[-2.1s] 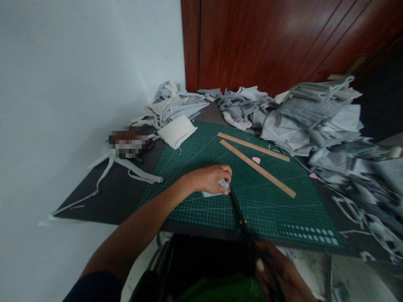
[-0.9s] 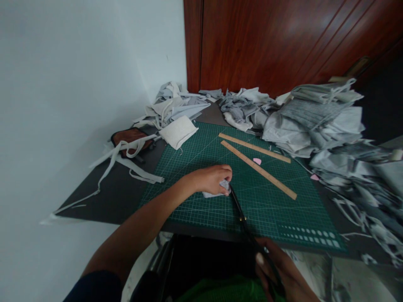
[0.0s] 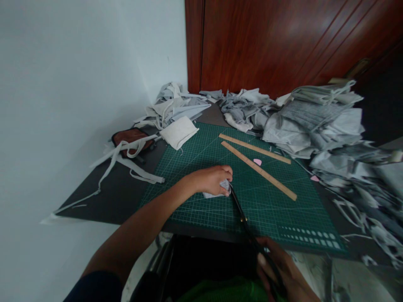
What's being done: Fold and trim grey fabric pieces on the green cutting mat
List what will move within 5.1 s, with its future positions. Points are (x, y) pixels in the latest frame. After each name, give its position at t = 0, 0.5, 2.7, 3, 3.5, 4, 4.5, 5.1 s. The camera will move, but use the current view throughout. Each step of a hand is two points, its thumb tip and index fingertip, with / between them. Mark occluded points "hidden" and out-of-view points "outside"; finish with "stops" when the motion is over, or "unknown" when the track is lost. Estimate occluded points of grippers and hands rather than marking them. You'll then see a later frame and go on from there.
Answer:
black tailor's scissors: (247, 228) (246, 224) (305, 180) (308, 179) stops
small folded grey fabric piece: (220, 189) (220, 188) (238, 174) (242, 164) (239, 165) (233, 166) (233, 163) (232, 161)
left hand: (226, 196)/(231, 186) (226, 196)/(232, 186) (235, 163)/(230, 162) (235, 160)/(226, 161) (226, 162)/(223, 164) (225, 157)/(218, 154) (222, 154)/(217, 155) (219, 152)/(215, 153)
right hand: (257, 250)/(250, 244) (253, 245)/(247, 241) (319, 197)/(316, 194) (253, 174)/(251, 153) (245, 158)/(247, 159) (243, 162)/(245, 164) (246, 158)/(250, 163) (247, 158)/(247, 161)

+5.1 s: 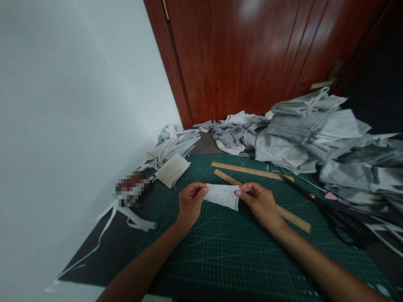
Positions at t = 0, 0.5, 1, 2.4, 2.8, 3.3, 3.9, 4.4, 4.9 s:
small folded grey fabric piece: (222, 195) (223, 194) (224, 194) (222, 195) (224, 200) (223, 202) (213, 219) (213, 220) (215, 223)
left hand: (208, 188)/(205, 188) (206, 188)/(205, 188) (207, 188)/(204, 189) (202, 186)/(203, 187) (205, 190)/(206, 191) (204, 189)/(205, 192) (210, 192)/(212, 195) (211, 193)/(214, 196) (213, 197)/(216, 199)
right hand: (235, 191)/(240, 191) (241, 188)/(242, 190) (242, 186)/(246, 186) (241, 189)/(238, 184) (242, 188)/(242, 193) (238, 193)/(234, 197) (225, 223)/(215, 221) (224, 223)/(216, 222) (223, 227)/(221, 228)

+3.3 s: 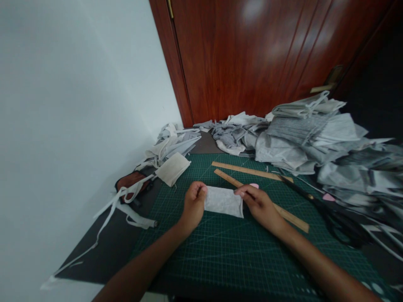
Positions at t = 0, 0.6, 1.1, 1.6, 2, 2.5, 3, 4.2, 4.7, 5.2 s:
small folded grey fabric piece: (224, 201) (213, 217) (214, 218) (215, 221) (217, 221) (223, 225) (228, 223) (230, 226) (232, 224) (232, 209)
left hand: (205, 188)/(206, 191) (210, 191)/(212, 194) (212, 192)/(215, 195) (213, 195)/(216, 198) (215, 197)/(218, 200) (222, 203)/(224, 206) (232, 209)/(229, 210) (233, 211)/(231, 213) (239, 223)/(236, 211) (236, 215)/(233, 209)
right hand: (239, 192)/(235, 196) (226, 221)/(216, 219) (225, 221)/(217, 220) (224, 225)/(222, 226) (229, 223)/(229, 225) (228, 219)/(223, 224) (229, 211)/(232, 209) (227, 213)/(230, 209) (231, 208)/(234, 212) (242, 199)/(242, 203)

